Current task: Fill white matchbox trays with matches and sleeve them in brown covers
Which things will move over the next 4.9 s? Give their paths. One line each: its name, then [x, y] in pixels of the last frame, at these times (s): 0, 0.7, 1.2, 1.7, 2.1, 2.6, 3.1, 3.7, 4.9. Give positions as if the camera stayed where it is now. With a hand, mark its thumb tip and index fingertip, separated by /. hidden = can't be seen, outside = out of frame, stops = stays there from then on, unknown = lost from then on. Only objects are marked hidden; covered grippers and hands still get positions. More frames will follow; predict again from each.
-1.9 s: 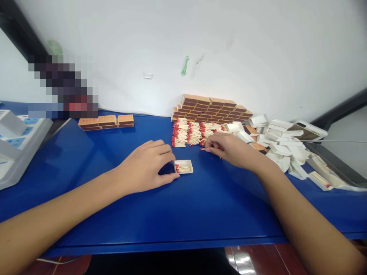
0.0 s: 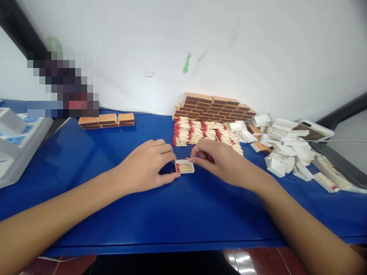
red-tipped match: hidden hidden [209, 149] [211, 147] [209, 148] [207, 149] [191, 157] hidden hidden
right hand: [192, 158]/[196, 161] [211, 145]/[214, 149] [211, 146]/[214, 150] [215, 145]/[216, 149] [213, 145]/[213, 150] [208, 147]/[210, 151] [195, 156]/[197, 159] [200, 150]/[196, 150] [193, 156]/[194, 157]

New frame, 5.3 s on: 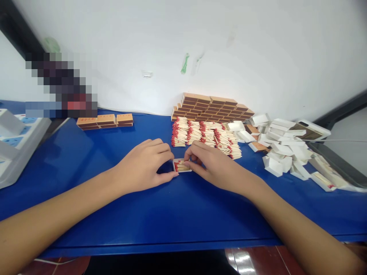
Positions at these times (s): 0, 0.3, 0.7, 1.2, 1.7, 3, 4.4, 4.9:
red-tipped match: hidden hidden hidden hidden [207, 144] [184, 160] hidden hidden
right hand: [187, 162]/[188, 163] [187, 162]/[187, 164] [185, 163]/[186, 164] [193, 153]/[193, 155] [207, 144]/[209, 147] [191, 164]/[191, 165] [214, 148]/[215, 152] [209, 148]/[213, 152]

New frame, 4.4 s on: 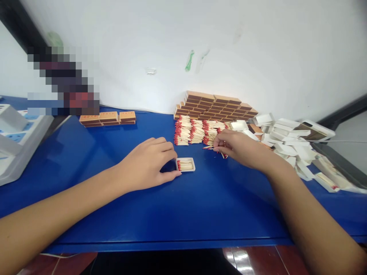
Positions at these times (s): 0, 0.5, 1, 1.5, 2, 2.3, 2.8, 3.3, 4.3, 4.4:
red-tipped match: [210, 149] [208, 148] [185, 161] hidden hidden hidden hidden hidden hidden hidden
right hand: [216, 147]/[218, 151] [212, 147]/[216, 151] [190, 161]/[189, 163] [194, 161]/[193, 163] [193, 161]/[193, 164] [192, 161]/[193, 164] [188, 163]/[191, 166] [201, 145]/[197, 144] [198, 146]/[199, 148] [197, 146]/[199, 148]

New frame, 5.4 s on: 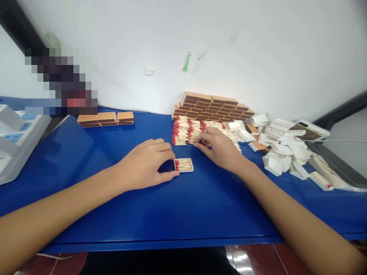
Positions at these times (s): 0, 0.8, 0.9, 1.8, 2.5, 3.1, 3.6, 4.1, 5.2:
red-tipped match: [194, 144] [183, 159] [183, 160] hidden hidden hidden hidden hidden hidden
red-tipped match: hidden hidden hidden [194, 145] [181, 159] hidden hidden hidden hidden
red-tipped match: hidden hidden hidden hidden hidden hidden hidden [183, 149] [181, 158]
right hand: [198, 144]/[197, 146] [188, 157]/[188, 161] [186, 158]/[187, 162] [197, 144]/[197, 147] [185, 159]/[186, 162] [186, 159]/[185, 161] [189, 149]/[185, 150] [185, 149]/[186, 150] [185, 157]/[189, 161]

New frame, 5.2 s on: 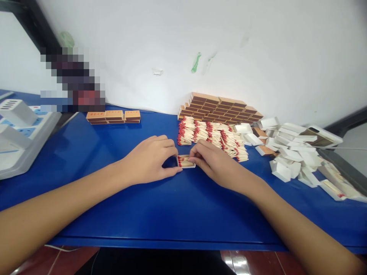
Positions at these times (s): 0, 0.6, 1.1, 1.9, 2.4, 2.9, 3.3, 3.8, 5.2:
red-tipped match: hidden hidden [188, 149] [191, 154] [191, 155] [187, 163] hidden hidden hidden
right hand: [191, 157]/[194, 162] [190, 153]/[191, 156] [189, 149]/[190, 152] [195, 151]/[196, 154] [196, 154]/[198, 157] [191, 164]/[193, 166] [188, 165]/[189, 166] [192, 162]/[192, 164] [191, 160]/[191, 163]

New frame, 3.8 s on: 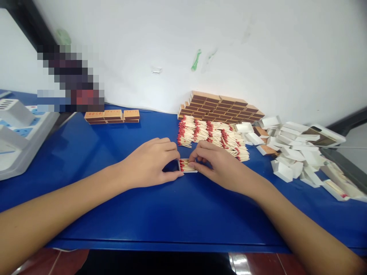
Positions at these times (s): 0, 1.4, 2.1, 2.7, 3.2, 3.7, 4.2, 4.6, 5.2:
brown matchbox cover: [233, 100] [233, 100] [233, 100] [233, 100] [233, 100] [233, 100] [246, 100] [225, 107] [183, 145]
left hand: [183, 173]/[177, 163] [183, 173]/[177, 163] [183, 173]/[177, 164] [182, 173]/[177, 163] [179, 168]/[175, 160] [177, 165]/[174, 157] [176, 163]/[175, 155] [180, 163]/[179, 141] [175, 152]/[175, 143]
right hand: [192, 162]/[192, 165] [191, 160]/[191, 163] [187, 161]/[189, 162] [189, 163]/[189, 164] [187, 173]/[189, 159] [217, 132]/[218, 135] [238, 97]/[243, 105] [234, 98]/[236, 116] [192, 142]/[195, 150]

